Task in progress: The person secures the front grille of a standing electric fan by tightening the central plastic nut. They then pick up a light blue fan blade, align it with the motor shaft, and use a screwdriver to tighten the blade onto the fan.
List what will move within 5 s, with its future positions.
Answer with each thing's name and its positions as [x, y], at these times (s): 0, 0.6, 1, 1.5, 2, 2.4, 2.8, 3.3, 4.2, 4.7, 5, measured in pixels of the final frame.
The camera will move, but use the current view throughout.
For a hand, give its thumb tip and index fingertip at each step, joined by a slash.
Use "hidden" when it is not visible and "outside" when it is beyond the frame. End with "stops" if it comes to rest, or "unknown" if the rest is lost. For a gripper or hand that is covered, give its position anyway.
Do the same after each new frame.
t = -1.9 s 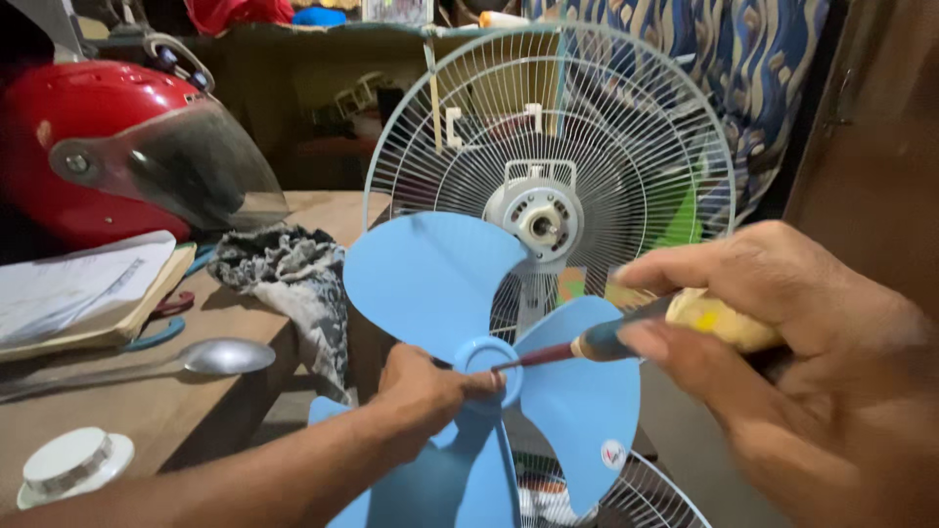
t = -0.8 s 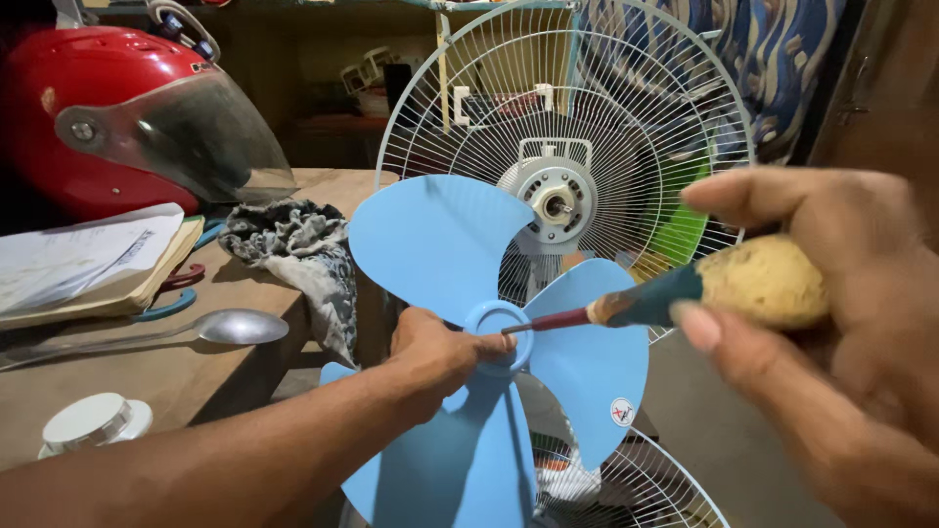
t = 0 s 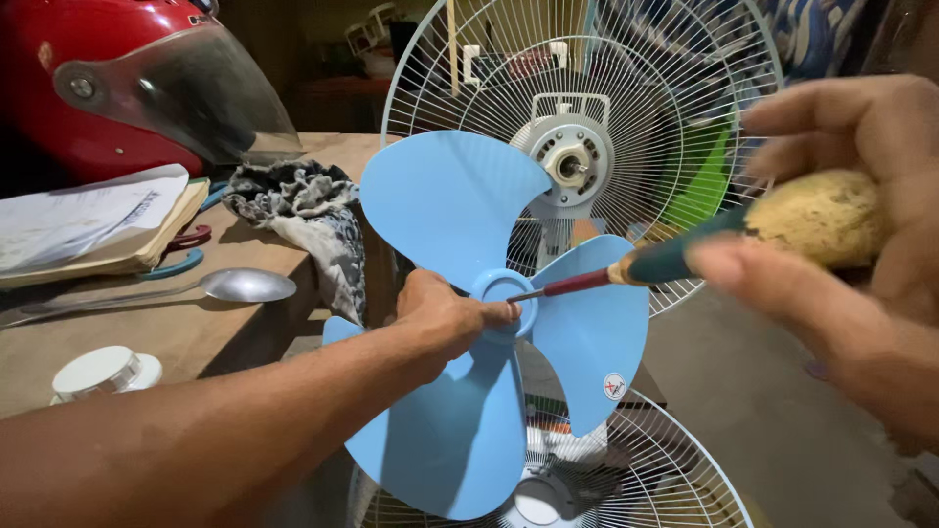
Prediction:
light blue three-bladed fan blade: [503, 305] [494, 311] [492, 322] [492, 325] [496, 329] [498, 331] [500, 332] [513, 322] [522, 328] [515, 323] [514, 321]
screwdriver with yellow and teal handle: [687, 254] [658, 270] [644, 275] [632, 282] [644, 279] [663, 276] [658, 273] [654, 275] [694, 273] [702, 274] [701, 267]
left hand: [514, 314]/[480, 316] [506, 320]/[470, 323] [505, 333]/[467, 334] [504, 332]/[467, 336] [505, 342]/[469, 335] [508, 346]/[460, 345] [511, 347]/[464, 338] [530, 340]/[475, 339] [542, 334]/[501, 338] [535, 326]/[472, 336] [536, 321]/[477, 330]
right hand: [707, 214]/[763, 114] [675, 296]/[712, 171] [646, 271]/[694, 157] [644, 271]/[698, 172] [680, 240]/[719, 190] [679, 266]/[698, 185] [664, 237]/[685, 175] [705, 281]/[712, 223] [723, 281]/[746, 222] [740, 272]/[787, 161] [731, 258]/[784, 148]

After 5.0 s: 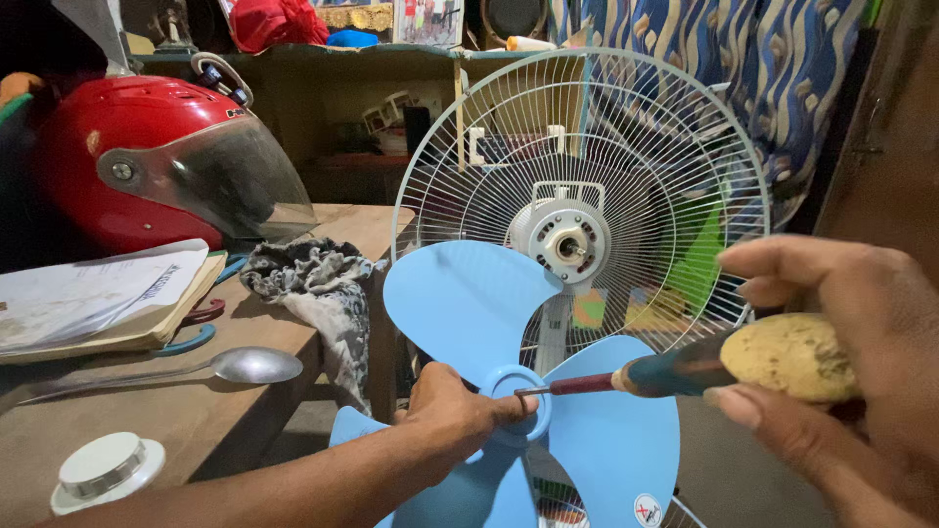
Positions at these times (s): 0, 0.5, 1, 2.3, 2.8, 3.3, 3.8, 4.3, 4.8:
screwdriver with yellow and teal handle: [684, 370] [662, 370] [658, 379] [649, 370] [672, 358] [648, 359] [649, 352] [654, 346] [645, 352]
right hand: [711, 363]/[748, 265] [677, 337]/[701, 283] [672, 332]/[696, 270] [663, 356]/[668, 260] [705, 324]/[706, 248] [672, 347]/[660, 259] [661, 304]/[675, 249] [704, 337]/[674, 279] [686, 328]/[694, 253]

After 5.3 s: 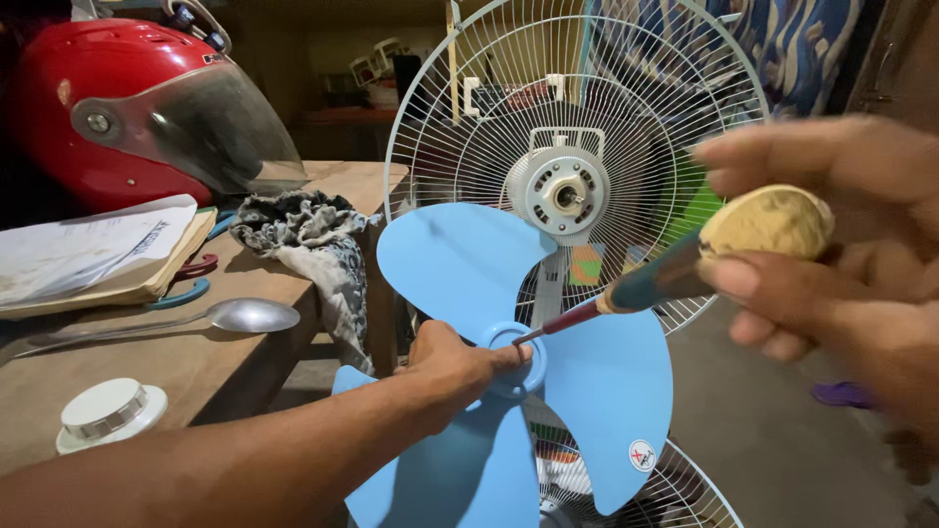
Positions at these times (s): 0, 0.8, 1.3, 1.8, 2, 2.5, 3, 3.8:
screwdriver with yellow and teal handle: [660, 279] [676, 291] [653, 285] [666, 276] [671, 263] [659, 264] [676, 257] [673, 268]
right hand: [726, 255]/[719, 160] [732, 293]/[725, 195] [716, 253]/[733, 178] [737, 246]/[743, 183] [754, 244]/[745, 179] [720, 220]/[734, 140] [729, 219]/[763, 101] [736, 221]/[746, 170]

